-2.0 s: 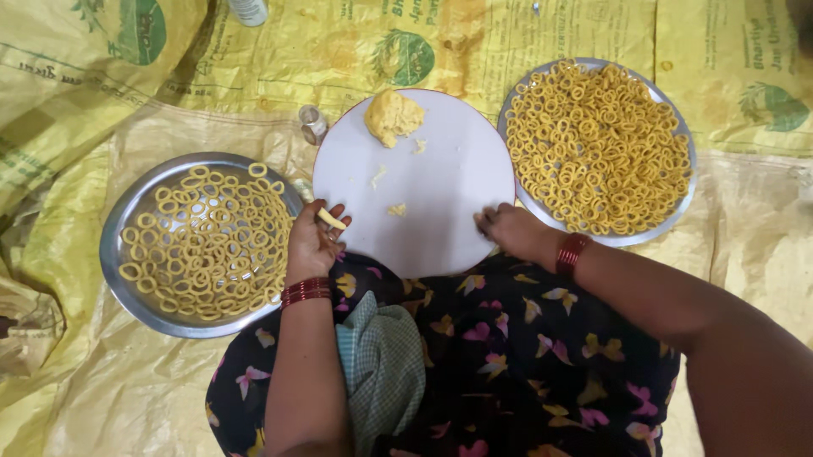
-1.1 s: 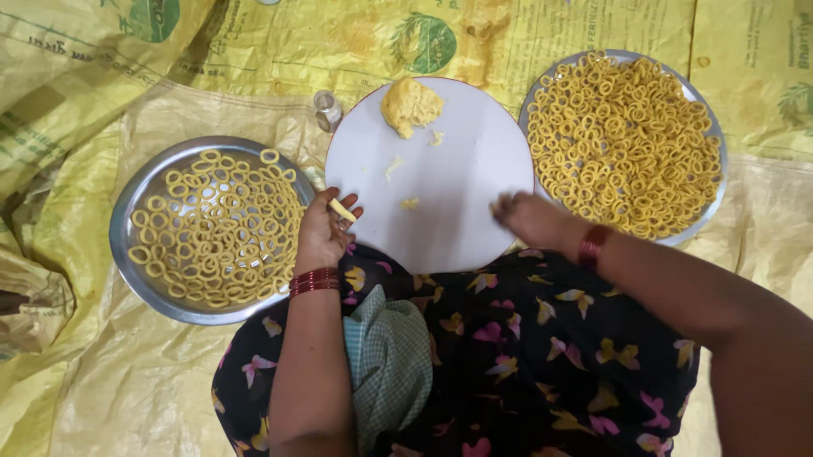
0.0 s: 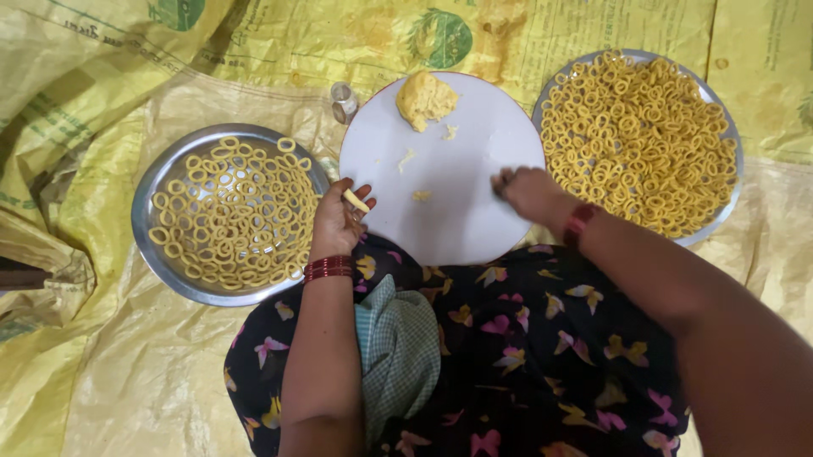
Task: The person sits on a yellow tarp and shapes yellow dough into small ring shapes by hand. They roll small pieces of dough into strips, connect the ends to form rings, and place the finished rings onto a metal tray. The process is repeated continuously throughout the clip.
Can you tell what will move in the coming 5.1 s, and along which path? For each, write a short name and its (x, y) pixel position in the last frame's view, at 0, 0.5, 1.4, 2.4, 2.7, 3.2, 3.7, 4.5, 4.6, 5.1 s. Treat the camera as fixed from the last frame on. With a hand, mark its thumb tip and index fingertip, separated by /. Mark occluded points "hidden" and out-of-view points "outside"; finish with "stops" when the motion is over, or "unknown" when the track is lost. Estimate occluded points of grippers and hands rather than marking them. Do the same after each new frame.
short yellow dough strip: (356, 201) (355, 201) (351, 198) (346, 192) (343, 188) (303, 179) (177, 176) (153, 192) (154, 186) (148, 191)
brown bottle cap: (498, 185) (487, 215) hidden hidden (509, 176) (501, 182) (492, 189) (411, 202) (404, 215) (435, 168)
left hand: (349, 181)/(353, 181) (346, 180)/(351, 181) (340, 177)/(352, 179) (323, 177)/(340, 175) (316, 173)/(338, 169) (255, 176)/(271, 157) (123, 184)/(145, 167) (102, 194)/(122, 184) (102, 191)/(121, 178) (101, 199)/(120, 186)
right hand: (508, 193)/(499, 180) (500, 226)/(487, 208) (421, 183)/(418, 161) (449, 169)/(446, 159) (517, 177)/(515, 170) (509, 188)/(510, 189) (485, 199)/(487, 188) (413, 211)/(408, 205) (410, 226)/(404, 218) (440, 168)/(433, 167)

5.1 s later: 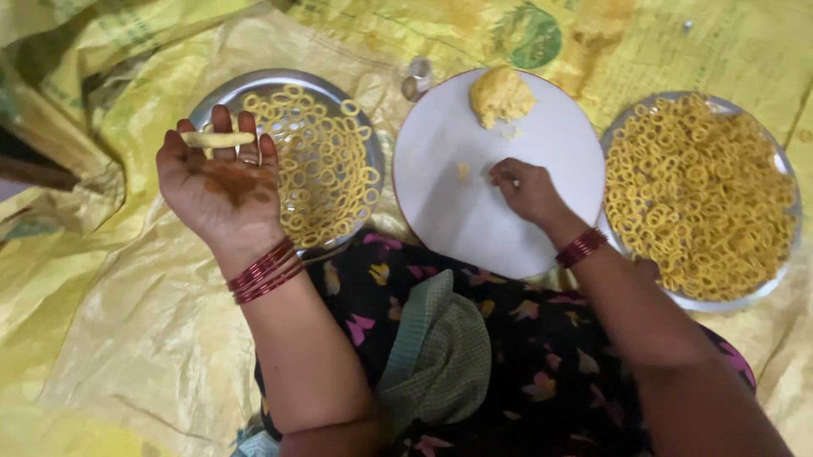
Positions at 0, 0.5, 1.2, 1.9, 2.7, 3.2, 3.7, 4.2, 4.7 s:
short yellow dough strip: (217, 140) (228, 142) (249, 142) (269, 141) (267, 137) (274, 136) (292, 134) (346, 144) (359, 150)
brown bottle cap: (497, 175) (660, 266) (609, 232) (482, 191) (554, 132) (524, 151) (536, 182) (502, 171) (498, 158)
left hand: (169, 139)/(190, 129) (181, 148)/(203, 123) (202, 134)/(223, 130) (225, 131)/(240, 116) (225, 119)/(236, 109) (234, 116)/(245, 107) (255, 117)/(265, 104) (333, 113)/(334, 116) (352, 102)/(354, 113)
right hand: (503, 176)/(494, 173) (675, 221)/(683, 213) (609, 246)/(601, 217) (481, 205)/(484, 195) (542, 141)/(558, 126) (544, 144)/(525, 132) (557, 163)/(536, 160) (491, 166)/(495, 171) (412, 84)/(421, 46)

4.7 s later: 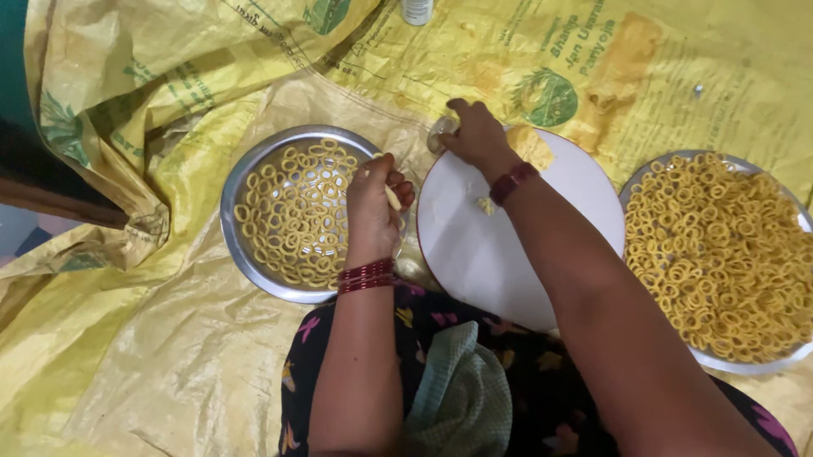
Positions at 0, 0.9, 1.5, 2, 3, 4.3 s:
short yellow dough strip: (391, 197) hidden hidden hidden hidden (374, 182)
small clear bottle: (441, 135) (469, 202) (471, 207) (482, 212) (477, 210) (650, 146)
brown bottle cap: (528, 218) (525, 196) (524, 211) (523, 224) (507, 216) hidden
left hand: (388, 154)/(389, 163) (488, 228)/(474, 189) (495, 228)/(482, 200) (499, 228)/(487, 189) (482, 222)/(477, 184) (388, 150)/(349, 140)
right hand: (442, 137)/(452, 104) (487, 200)/(494, 176) (469, 203)/(494, 193) (497, 220)/(500, 200) (490, 174)/(509, 207) (653, 138)/(679, 128)

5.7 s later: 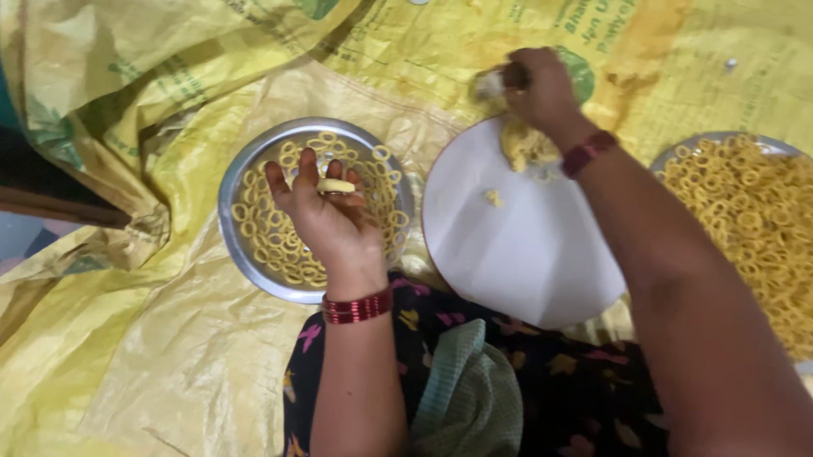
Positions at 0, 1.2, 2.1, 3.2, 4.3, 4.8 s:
short yellow dough strip: (335, 185) (301, 197) (308, 197) (305, 197) stops
small clear bottle: (490, 85) (351, 112) stops
brown bottle cap: (514, 76) (348, 96) stops
left hand: (309, 163)/(269, 160) (262, 187)/(237, 176) (271, 185)/(248, 171) (270, 185)/(246, 168) (262, 182)/(241, 167) (264, 179)/(241, 169)
right hand: (512, 89)/(513, 59) (587, 169)/(626, 143) (571, 197)/(614, 169) (511, 302)/(504, 251) (454, 289)/(420, 258) (455, 237)/(467, 182)

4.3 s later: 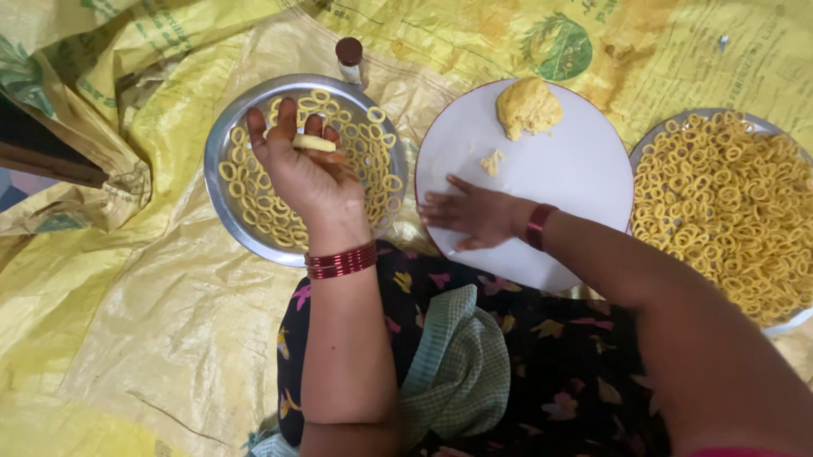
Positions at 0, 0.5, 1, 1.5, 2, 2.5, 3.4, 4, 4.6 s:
short yellow dough strip: (314, 142) (312, 144) (322, 140) (333, 134) (329, 131) (329, 136) (333, 137) stops
left hand: (277, 121)/(251, 108) (279, 119)/(251, 110) (290, 114)/(262, 105) (302, 106)/(274, 95) (304, 105)/(276, 94) (300, 110)/(267, 98) (301, 108)/(274, 99) (308, 106)/(278, 94) (309, 106)/(280, 95)
right hand: (456, 249)/(424, 218) (459, 197)/(473, 142) (460, 190)/(502, 152) (405, 115)/(439, 80) (421, 133)/(434, 87) (482, 119)/(481, 129) (461, 84)/(458, 74) (455, 75)/(456, 72) (457, 68)/(454, 75)

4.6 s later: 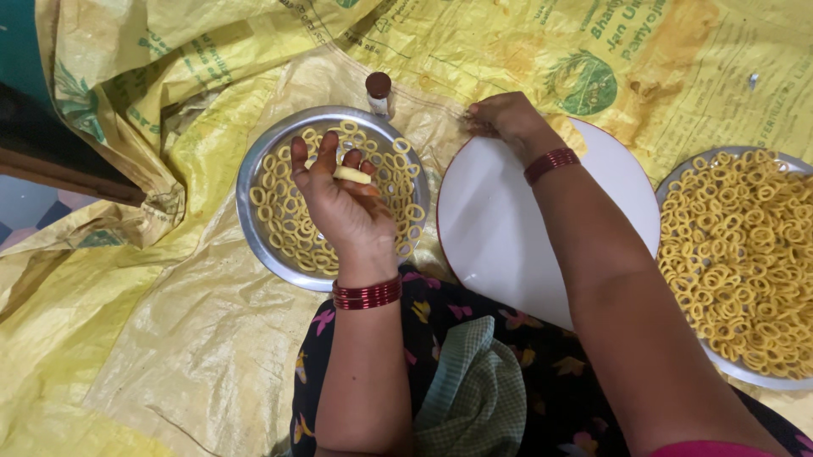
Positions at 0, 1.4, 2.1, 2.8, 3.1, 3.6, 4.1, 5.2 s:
right hand: (473, 106)/(470, 112) (469, 115)/(481, 107) (481, 107)/(478, 93) (472, 112)/(481, 98) (469, 110)/(480, 99) (473, 122)/(473, 101) (465, 109)/(469, 108) (466, 99)/(459, 106)

